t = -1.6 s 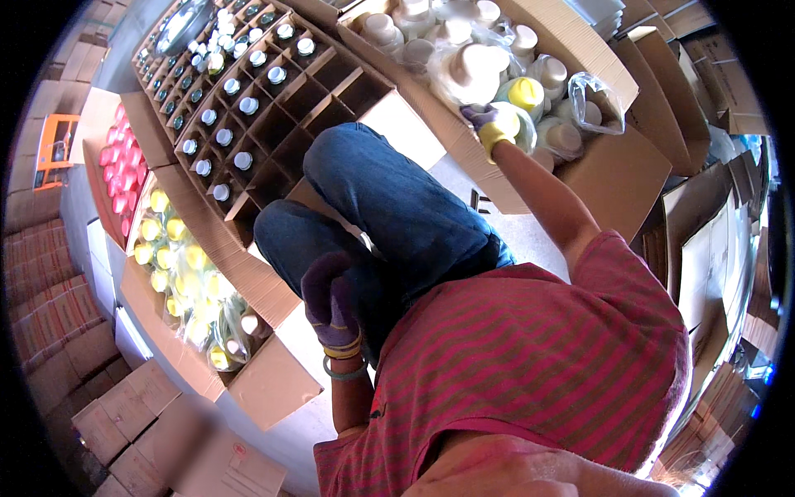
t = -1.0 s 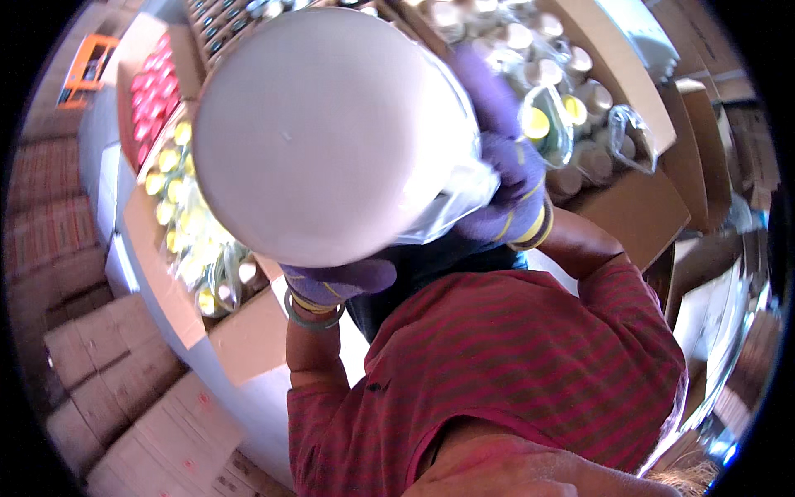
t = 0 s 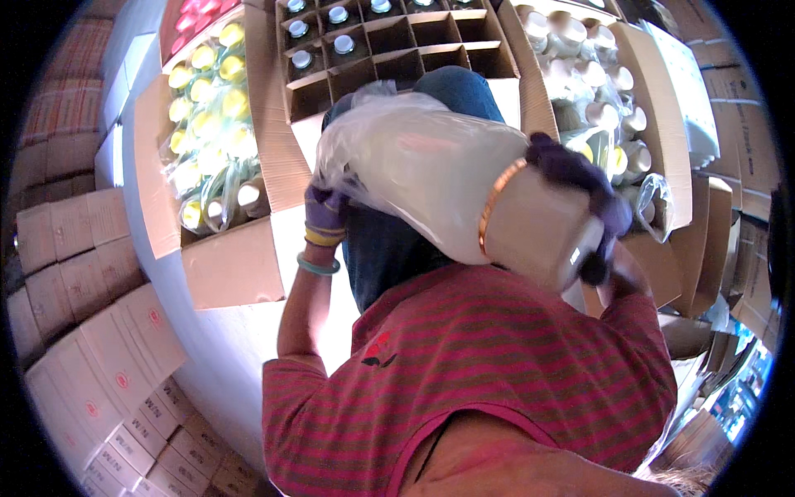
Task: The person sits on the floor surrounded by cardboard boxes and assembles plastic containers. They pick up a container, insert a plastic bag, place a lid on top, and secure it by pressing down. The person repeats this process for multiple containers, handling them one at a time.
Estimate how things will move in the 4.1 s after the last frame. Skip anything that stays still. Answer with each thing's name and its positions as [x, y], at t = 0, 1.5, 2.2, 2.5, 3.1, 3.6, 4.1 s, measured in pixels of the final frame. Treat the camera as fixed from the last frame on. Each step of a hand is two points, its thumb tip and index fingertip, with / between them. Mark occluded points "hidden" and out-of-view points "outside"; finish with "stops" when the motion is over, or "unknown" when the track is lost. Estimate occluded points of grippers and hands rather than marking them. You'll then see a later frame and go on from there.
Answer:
white thermos shell: [453, 189] [426, 212] [416, 212] [425, 232] [444, 239] stops
clear plastic bag: [363, 147] [461, 55] [489, 181] [510, 193] stops
round beige threaded base cap: hidden [398, 107] [387, 105] [391, 109] [394, 106] [397, 94] [354, 32]
left hand: [351, 186]/[336, 158] [338, 122]/[363, 88] [323, 106]/[360, 115] [319, 104]/[367, 99] [364, 138]/[331, 81] [403, 117]/[374, 17] [348, 61]/[343, 41]
right hand: [595, 285]/[578, 189] [546, 17]/[508, 11] [481, 216]/[472, 204] [472, 91]/[447, 32] [484, 71]/[446, 39] [425, 36]/[386, 26] [356, 51]/[348, 5]

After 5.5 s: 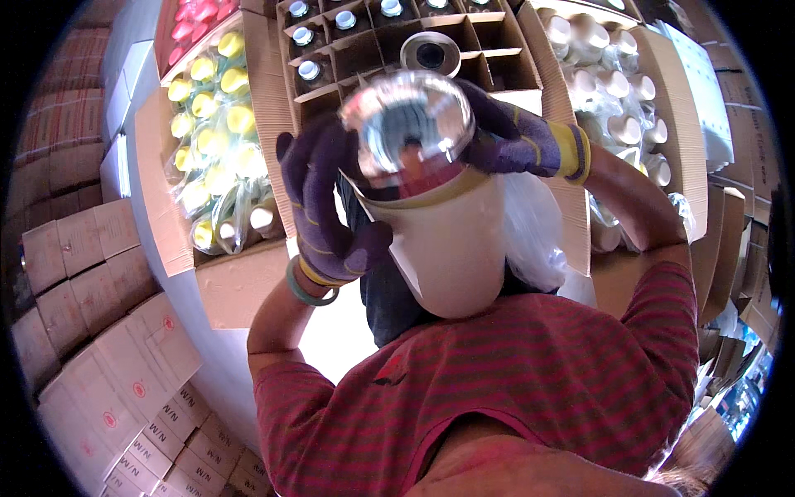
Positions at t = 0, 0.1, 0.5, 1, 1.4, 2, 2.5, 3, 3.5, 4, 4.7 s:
white thermos shell: [441, 242] [443, 239] [448, 227] [458, 228] [468, 233] [506, 258] [501, 256] [464, 230] [472, 231] [455, 233] [455, 233]
round beige threaded base cap: [430, 55] [430, 55] [430, 55] [430, 55] [430, 55] [430, 55] [430, 55] [430, 55] [429, 58] [417, 31] [340, 54]
silver glass thermos liner: [407, 130] [421, 157] [405, 165] [420, 184] [439, 189] [504, 221] [492, 206] [463, 193] [469, 178] [463, 182] [463, 182]
left hand: [385, 221]/[335, 130] [394, 234]/[366, 153] [403, 210]/[371, 136] [431, 232]/[359, 129] [452, 242]/[371, 132] [522, 277]/[462, 160] [515, 265]/[461, 163] [462, 239]/[426, 149] [468, 245]/[453, 176] [408, 63]/[403, 31] [328, 88]/[308, 48]
right hand: [462, 159]/[423, 80] [482, 151]/[436, 92] [430, 175]/[448, 136] [461, 195]/[413, 162] [480, 204]/[442, 177] [533, 225]/[492, 194] [507, 230]/[502, 202] [450, 88]/[457, 87] [446, 53]/[449, 66] [453, 85]/[480, 29] [461, 243]/[439, 131]

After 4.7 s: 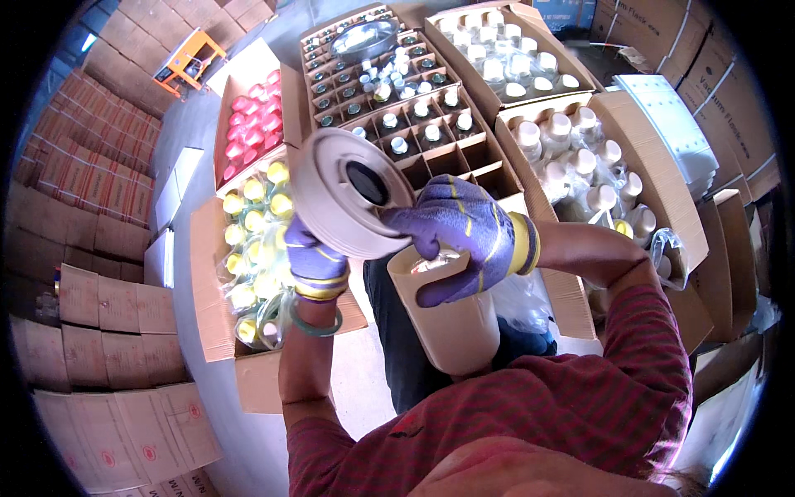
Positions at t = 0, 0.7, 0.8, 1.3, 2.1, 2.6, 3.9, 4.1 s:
white thermos shell: [447, 311] [447, 311] [447, 311] [447, 311] [447, 311] [447, 311] [456, 320] [464, 322]
round beige threaded base cap: [354, 190] [399, 228] [397, 227] [415, 214] [409, 197] [407, 190] [426, 246] [442, 241]
left hand: [350, 210]/[338, 186] [368, 235]/[353, 210] [377, 238]/[362, 207] [415, 254]/[392, 210] [420, 229]/[383, 176] [425, 220]/[395, 177] [388, 236]/[419, 226] [412, 248]/[431, 225]
right hand: [427, 287]/[394, 219] [415, 221]/[398, 147] [413, 230]/[406, 152] [450, 167]/[417, 139] [450, 207]/[422, 139] [442, 204]/[420, 154] [480, 239]/[445, 232] [477, 214]/[444, 223]

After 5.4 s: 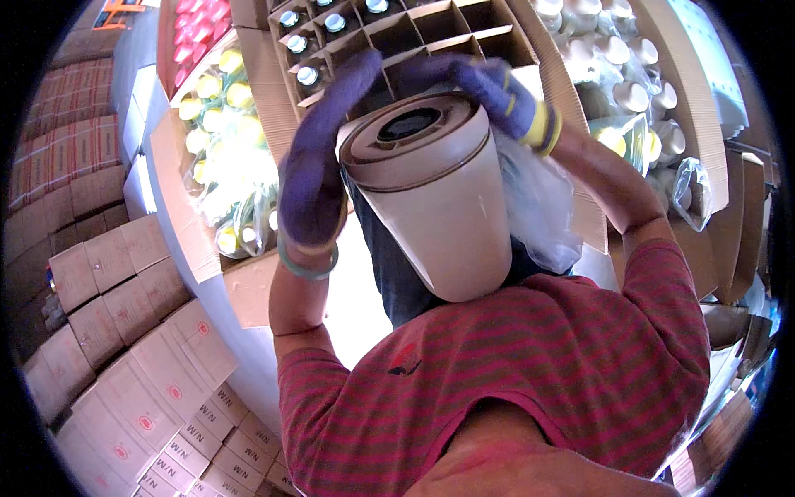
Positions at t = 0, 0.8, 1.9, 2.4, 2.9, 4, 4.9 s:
white thermos shell: [441, 224] [445, 232] [447, 229] [452, 225] [458, 217] [431, 243] [424, 228]
round beige threaded base cap: [414, 134] [421, 143] [422, 151] [429, 151] [429, 133] [394, 164] [402, 158]
left hand: [316, 135]/[365, 73] [342, 117]/[388, 73] [358, 123]/[389, 81] [351, 104]/[391, 66] [318, 140]/[379, 74] [352, 115]/[406, 93] [359, 142]/[374, 153]
right hand: [474, 85]/[429, 89] [470, 94]/[421, 101] [486, 133]/[429, 120] [476, 108]/[423, 116] [461, 74]/[420, 96] [419, 171]/[377, 145] [428, 171]/[410, 132]

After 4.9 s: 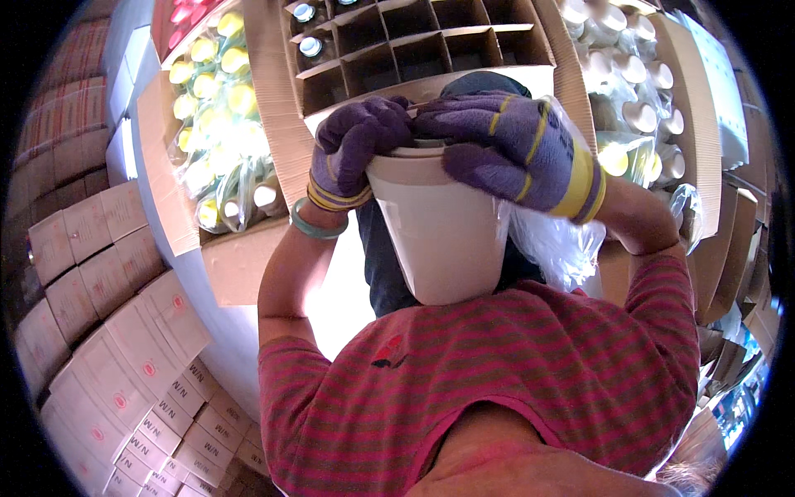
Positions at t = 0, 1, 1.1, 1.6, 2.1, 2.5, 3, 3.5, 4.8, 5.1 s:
white thermos shell: [441, 229] [380, 230] [362, 231] [361, 234] [399, 216] [454, 254] [459, 339] [471, 328] [504, 306] [495, 313]
round beige threaded base cap: [422, 149] [364, 142] [348, 143] [355, 126] [399, 113] [476, 176] [470, 319] [485, 295] [549, 258] [533, 270]
small dark metal tool: hidden hidden [530, 212] [529, 195] [527, 169] [584, 87] [549, 309] [514, 288] [549, 162] [534, 183]
left hand: [377, 125]/[392, 138] [330, 148]/[327, 148] [323, 147]/[308, 150] [342, 124]/[308, 129] [367, 118]/[334, 99] [466, 254]/[458, 209] [423, 387]/[429, 358] [442, 374]/[450, 351] [537, 328]/[553, 316] [499, 351]/[522, 342]
right hand: [449, 167]/[433, 122] [519, 204]/[519, 202] [515, 217]/[517, 217] [512, 214]/[517, 219] [528, 166]/[525, 166] [620, 124]/[592, 72] [501, 286]/[457, 262] [524, 246]/[502, 233] [536, 192]/[563, 174] [575, 282]/[564, 246]

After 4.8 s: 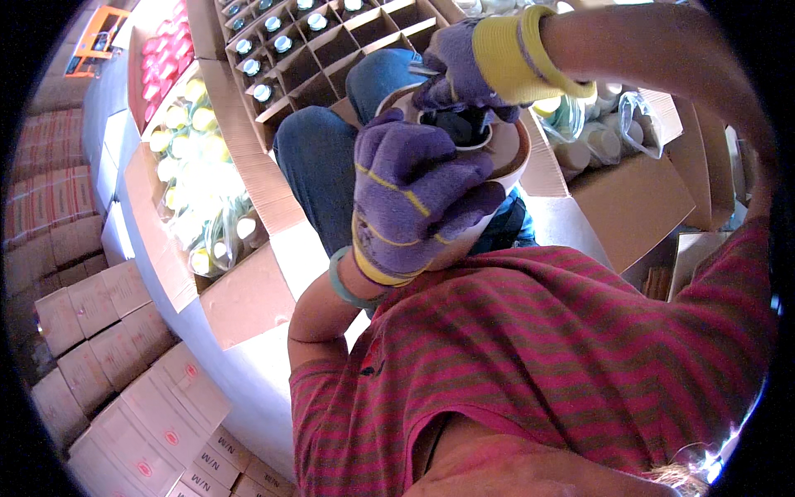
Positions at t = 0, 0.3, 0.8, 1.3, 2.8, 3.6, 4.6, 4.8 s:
white thermos shell: [466, 234] [457, 239] [457, 242] [420, 202] [406, 202] [406, 202] [366, 130] [308, 140]
clear plastic bag: hidden hidden hidden hidden [401, 50] [319, 61] [377, 114] [331, 118]
round beige threaded base cap: [460, 139] [442, 145] [444, 151] [400, 116] [358, 104] [358, 104] hidden hidden
small dark metal tool: [429, 75] [422, 93] [410, 126] hidden hidden hidden hidden hidden
left hand: [482, 207]/[478, 171] [448, 236]/[451, 196] [452, 227]/[450, 195] [422, 169]/[415, 143] [329, 70]/[323, 41] [314, 69]/[292, 43] [414, 264]/[378, 215] [349, 225]/[298, 211]
right hand: [427, 98]/[452, 85] [476, 127]/[444, 102] [445, 130]/[430, 110] [470, 43]/[467, 38] [416, 3]/[392, 5] [293, 34]/[291, 23] [441, 171]/[417, 139] [411, 167]/[384, 126]

